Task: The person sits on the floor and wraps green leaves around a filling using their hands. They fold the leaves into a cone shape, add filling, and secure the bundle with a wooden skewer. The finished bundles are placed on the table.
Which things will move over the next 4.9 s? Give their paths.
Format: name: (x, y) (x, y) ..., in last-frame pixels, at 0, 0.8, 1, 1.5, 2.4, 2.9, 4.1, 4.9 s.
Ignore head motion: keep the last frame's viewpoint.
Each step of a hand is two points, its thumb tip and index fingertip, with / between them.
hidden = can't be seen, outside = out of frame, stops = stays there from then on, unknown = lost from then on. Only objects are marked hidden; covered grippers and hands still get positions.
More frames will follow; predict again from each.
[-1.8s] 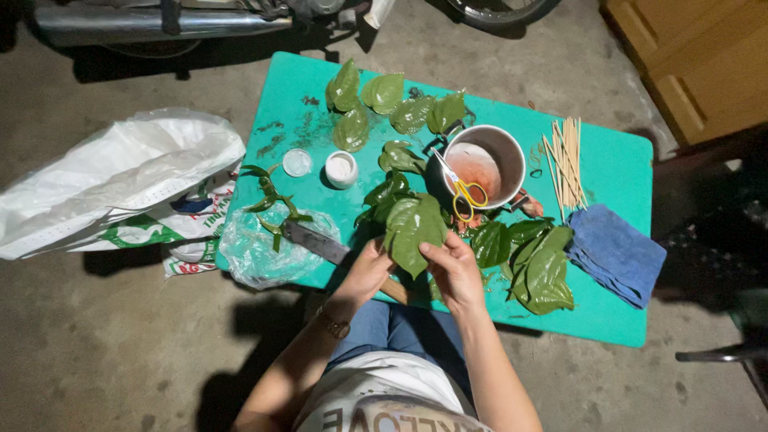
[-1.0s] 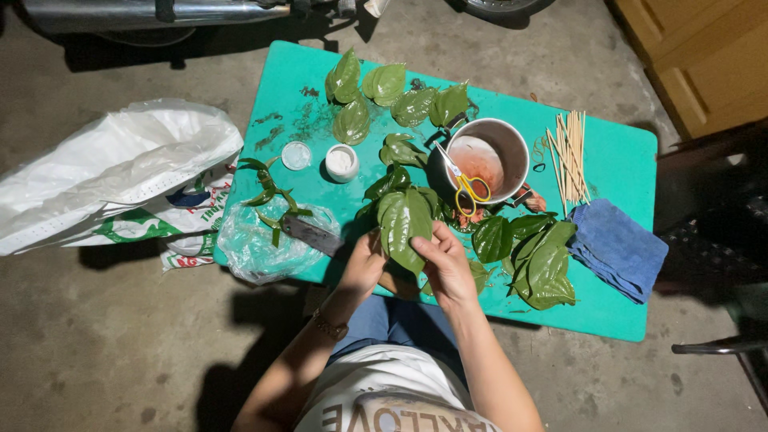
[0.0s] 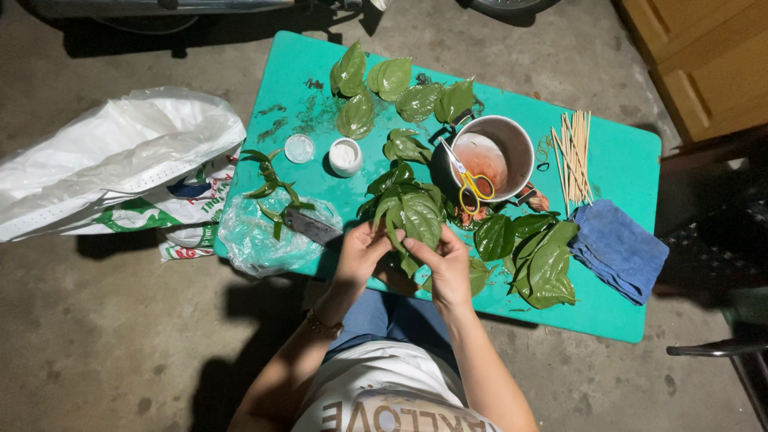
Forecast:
green betel leaf stack: (413, 218) (397, 220) (395, 218) (390, 217) (404, 213) (408, 213) (432, 214) (428, 222)
left hand: (398, 234)/(403, 223) (391, 231)/(390, 224) (389, 230)/(389, 224) (393, 237)/(389, 226) (403, 235)/(400, 215) (412, 242)/(406, 212) (420, 244)/(412, 228) (421, 247)/(408, 228)
right hand: (407, 242)/(414, 222) (406, 252)/(417, 239) (402, 258)/(399, 235) (407, 250)/(405, 232) (412, 240)/(415, 231) (421, 232)/(422, 219) (432, 230)/(430, 216) (432, 236)/(427, 228)

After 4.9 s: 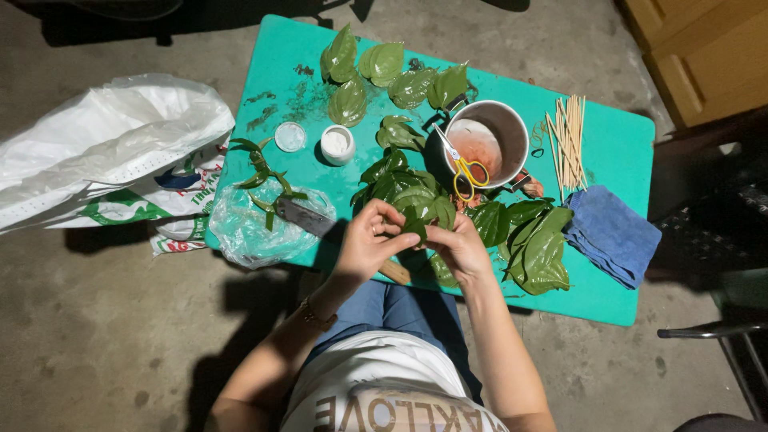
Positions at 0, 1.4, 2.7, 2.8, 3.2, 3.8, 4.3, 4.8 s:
green betel leaf stack: (421, 212) (412, 207) (402, 220) (399, 216) (400, 208) (402, 213) (393, 217) (396, 215)
left hand: (414, 238)/(401, 220) (403, 239)/(383, 206) (401, 239)/(385, 210) (399, 235)/(382, 209) (396, 228)/(390, 201) (400, 228)/(401, 214) (394, 221)/(395, 214) (393, 228)/(396, 202)

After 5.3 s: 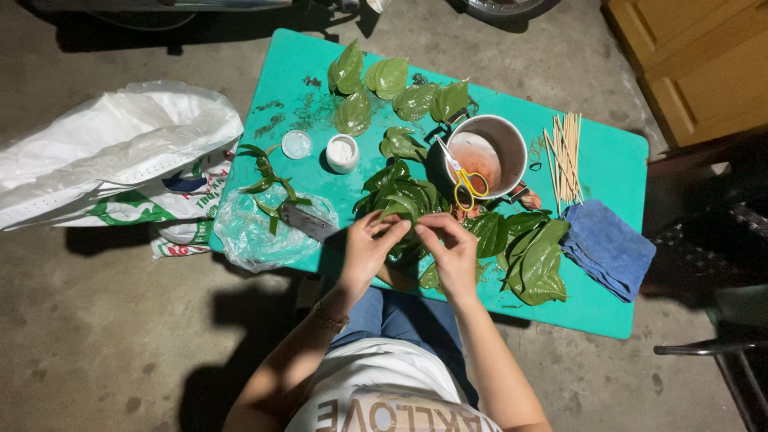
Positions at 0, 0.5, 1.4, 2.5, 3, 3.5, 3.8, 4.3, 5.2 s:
green betel leaf stack: (400, 212) (399, 215) (359, 225) (302, 217) (296, 219) (315, 222) (321, 225) (329, 227) (333, 223)
left hand: (406, 227)/(405, 219) (396, 227)/(399, 220) (354, 232)/(354, 222) (301, 233)/(301, 221) (296, 230)/(302, 222) (312, 227)/(318, 221) (320, 229)/(323, 222) (316, 233)/(329, 225) (329, 231)/(333, 226)
right hand: (420, 232)/(420, 226) (417, 224)/(415, 220) (369, 225)/(367, 221) (313, 228)/(314, 228) (310, 234)/(309, 232) (327, 224)/(327, 220) (333, 224)/(332, 218) (338, 226)/(337, 221) (341, 228)/(341, 223)

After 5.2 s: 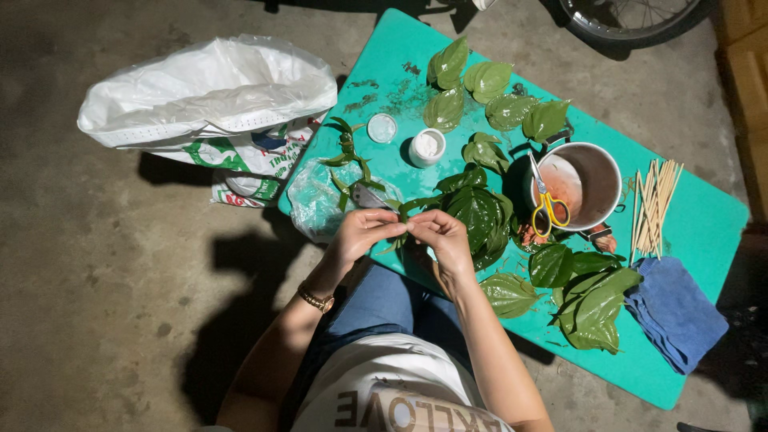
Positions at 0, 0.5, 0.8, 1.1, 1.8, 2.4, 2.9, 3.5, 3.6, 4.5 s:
green betel leaf stack: (403, 220) (401, 216) (400, 212) (403, 216) (403, 216) (401, 216) (342, 180) (360, 186) (361, 187) (353, 191)
knife with wooden handle: (374, 202) (374, 202) (374, 202) (374, 202) (374, 202) (374, 202) (400, 229) (397, 232) (397, 233) (394, 226)
left hand: (397, 227)/(400, 222) (397, 226)/(399, 221) (398, 224)/(399, 221) (402, 223)/(400, 219) (398, 220)/(399, 215) (396, 220)/(396, 209) (330, 179)/(328, 171) (356, 185)/(355, 179) (359, 184)/(356, 180) (351, 183)/(348, 176)
right hand: (411, 227)/(412, 222) (412, 229)/(408, 221) (411, 232)/(407, 220) (412, 229)/(410, 220) (410, 227)/(409, 216) (404, 221)/(407, 215) (421, 267)/(432, 255) (421, 267)/(428, 250) (421, 267)/(428, 253) (411, 263)/(418, 250)

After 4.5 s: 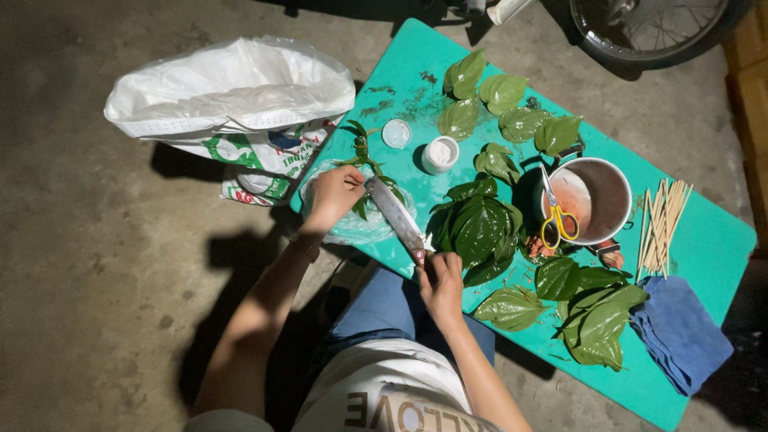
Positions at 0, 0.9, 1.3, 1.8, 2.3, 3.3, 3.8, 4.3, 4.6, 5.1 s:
green betel leaf stack: (464, 74) (464, 74) (464, 74) (464, 74) (483, 73) (561, 254) (547, 244) (527, 236) stops
knife with wooden handle: (407, 232) (414, 236) (427, 237) (460, 241) stops
left hand: (365, 187)/(362, 180) (374, 188)/(364, 181) (419, 124)/(414, 119) (459, 95)/(441, 99) (468, 73)/(440, 87) (540, 241)/(555, 240) (523, 263)/(530, 262) (519, 255)/(523, 252) (519, 257)/(522, 247) (508, 258)/(514, 257)
right hand: (420, 269)/(427, 257) (422, 269)/(431, 253) (438, 282)/(447, 269) (505, 282)/(507, 275) (499, 282)/(498, 277) (567, 271)/(562, 245) (545, 266)/(549, 261) (526, 259)/(528, 255) stops

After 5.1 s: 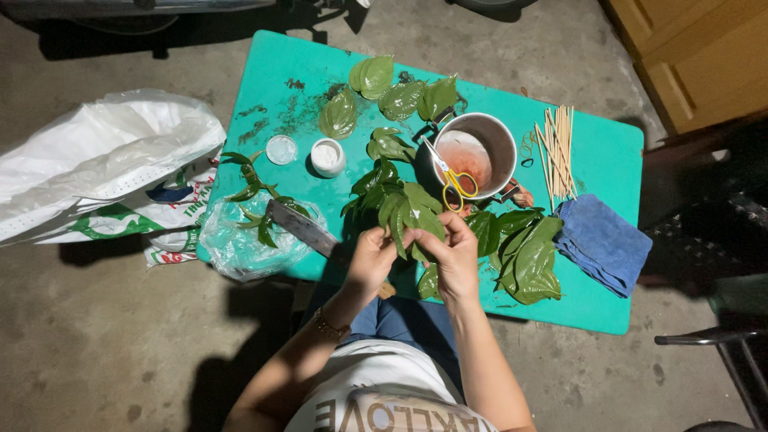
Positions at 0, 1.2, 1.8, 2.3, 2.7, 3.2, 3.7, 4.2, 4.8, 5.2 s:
green betel leaf stack: (412, 214) (401, 211) (401, 213) (401, 215) (407, 218) (404, 215) (400, 211) (398, 206) (402, 191) (423, 203)
left hand: (410, 236)/(417, 233) (403, 224)/(406, 227) (400, 233)/(401, 227) (399, 239)/(402, 230) (397, 241)/(409, 236) (401, 240)/(407, 236) (400, 231)/(406, 226) (401, 227)/(403, 220) (403, 225)/(405, 214) (416, 228)/(418, 221)
right hand: (418, 232)/(427, 225) (418, 240)/(422, 230) (416, 244)/(419, 234) (420, 240)/(419, 230) (418, 236)/(424, 228) (411, 233)/(423, 229) (419, 235)/(424, 224) (415, 237)/(415, 218) (400, 242)/(412, 211) (446, 261)/(437, 236)

